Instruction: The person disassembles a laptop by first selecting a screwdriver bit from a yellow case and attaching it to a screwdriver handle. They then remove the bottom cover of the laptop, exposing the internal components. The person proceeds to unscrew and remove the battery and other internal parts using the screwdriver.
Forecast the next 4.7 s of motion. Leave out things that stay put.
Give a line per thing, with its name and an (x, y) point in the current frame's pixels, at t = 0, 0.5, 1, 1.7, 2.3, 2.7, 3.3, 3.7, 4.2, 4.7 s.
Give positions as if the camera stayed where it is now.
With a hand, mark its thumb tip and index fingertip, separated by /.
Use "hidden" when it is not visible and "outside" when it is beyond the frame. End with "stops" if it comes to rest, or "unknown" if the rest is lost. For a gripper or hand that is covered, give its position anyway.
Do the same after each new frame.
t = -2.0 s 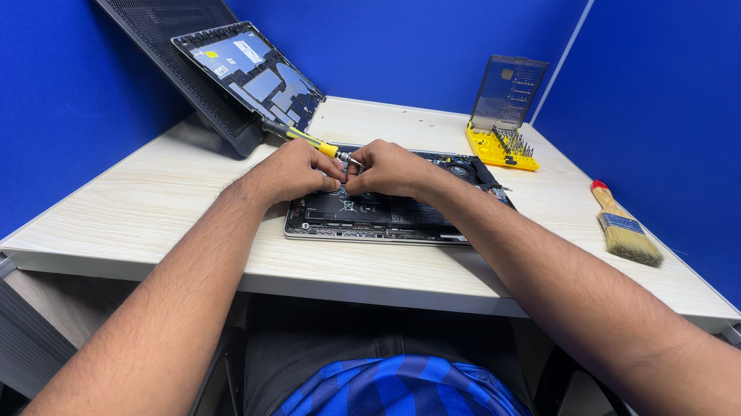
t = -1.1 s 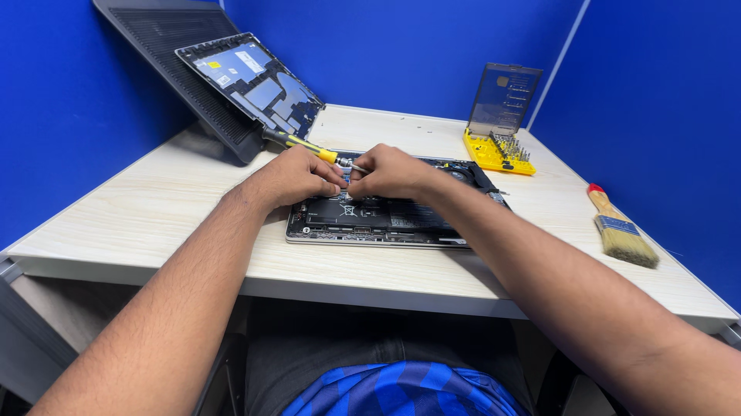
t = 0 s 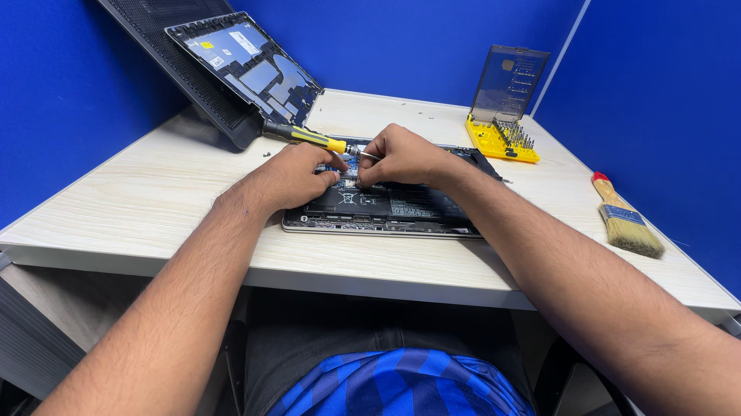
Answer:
yellow and black screwdriver: (337, 146) (344, 142) (412, 159) (403, 162) (399, 132) (374, 133) (377, 117) (411, 106) (443, 103) (448, 120)
black laptop battery: (396, 203) (396, 203) (405, 203) (407, 205) (406, 176) (386, 176) (191, 189) (344, 138) (391, 117) (405, 131)
left hand: (338, 177)/(342, 170) (347, 177)/(344, 163) (382, 229)/(383, 180) (396, 232)/(384, 186) (392, 202)/(382, 164) (372, 209)/(359, 166) (196, 221)/(156, 175) (324, 160)/(311, 123) (370, 134)/(365, 104) (381, 142)/(380, 119)
right hand: (364, 184)/(365, 180) (373, 171)/(369, 167) (441, 229)/(429, 186) (445, 228)/(427, 187) (439, 197)/(425, 158) (411, 196)/(397, 143) (397, 138)/(401, 140) (422, 124)/(426, 130) (443, 122)/(454, 126) (448, 139)/(459, 143)

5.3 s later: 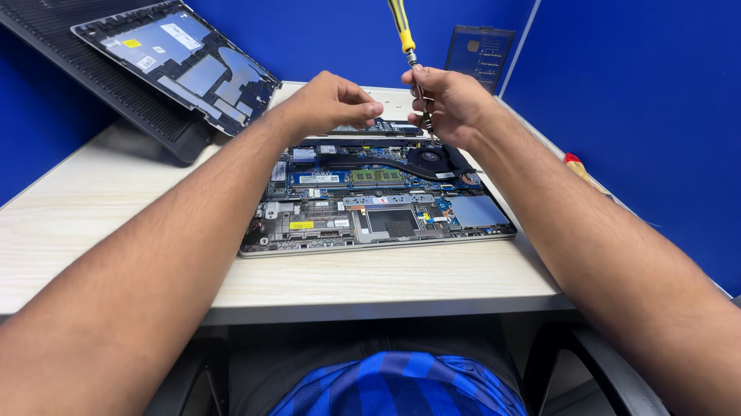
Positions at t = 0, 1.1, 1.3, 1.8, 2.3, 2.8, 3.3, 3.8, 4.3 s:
yellow and black screwdriver: (409, 46) (414, 65) (419, 64) (424, 78) (423, 76) (425, 77) (412, 72) (402, 73) (397, 73)
left hand: (377, 113)/(373, 113) (382, 174)/(382, 170) (381, 168)/(378, 169) (365, 162)/(360, 164) (368, 164)/(362, 167) (366, 164)/(360, 166) (378, 163)/(370, 167) (381, 151)/(371, 156) (378, 149)/(370, 155)
right hand: (418, 72)/(409, 85) (401, 88)/(395, 96) (403, 90)/(396, 98) (403, 102)/(394, 101) (397, 100)/(396, 107) (394, 106)/(404, 114) (396, 103)/(389, 103) (386, 111)/(383, 110) (385, 116)/(375, 102)

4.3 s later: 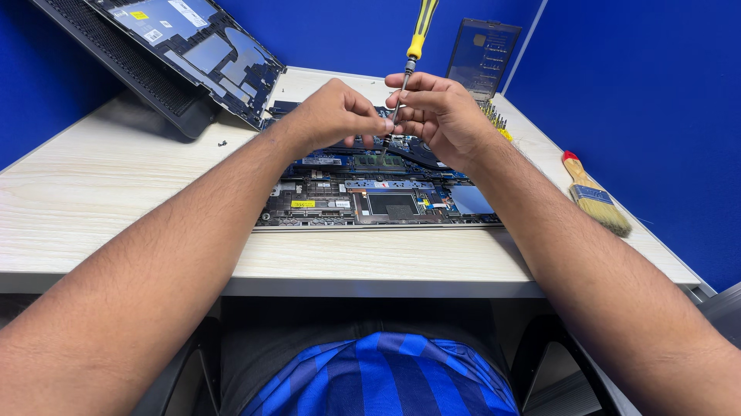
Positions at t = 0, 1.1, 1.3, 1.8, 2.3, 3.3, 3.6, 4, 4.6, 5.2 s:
yellow and black screwdriver: (415, 53) (427, 57) (426, 60) (424, 59) (445, 56) (374, 33) (370, 37) (373, 54) (367, 62) (366, 65)
left hand: (390, 130)/(381, 137) (384, 139)/(376, 143) (382, 145)/(375, 146) (385, 138)/(378, 139) (381, 182)/(369, 167) (378, 103)/(378, 100) (367, 105)/(367, 100) (363, 123)/(364, 115) (363, 132)/(362, 123) (363, 136)/(361, 128)
right hand: (400, 96)/(390, 81) (406, 88)/(401, 76) (406, 85)/(399, 76) (407, 81)/(400, 73) (429, 75)/(435, 50) (373, 50)/(373, 19) (367, 54)/outside (371, 71)/outside (367, 78)/outside (369, 83)/outside

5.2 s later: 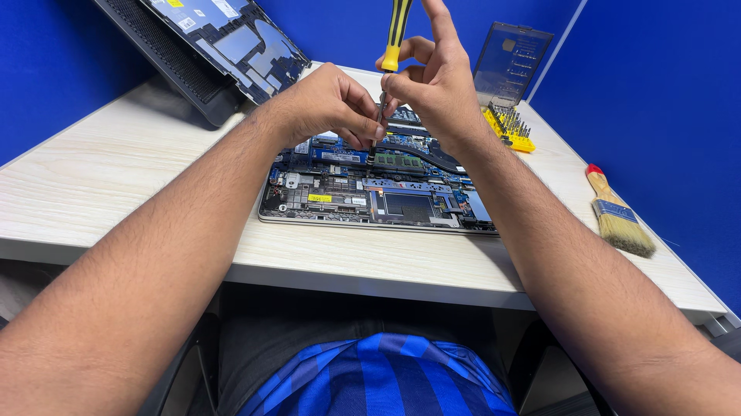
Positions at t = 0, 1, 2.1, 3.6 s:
yellow and black screwdriver: (389, 64) (328, 9) (338, 32) (325, 7)
small metal screwdriver bit: hidden hidden (498, 169) (380, 100)
left hand: (381, 134)/(380, 127) (357, 50)/(359, 60) (359, 70)/(363, 75) (356, 52)/(362, 54)
right hand: (390, 82)/outside (375, 103)/(373, 113) (510, 169)/(509, 161) (388, 108)/(384, 101)

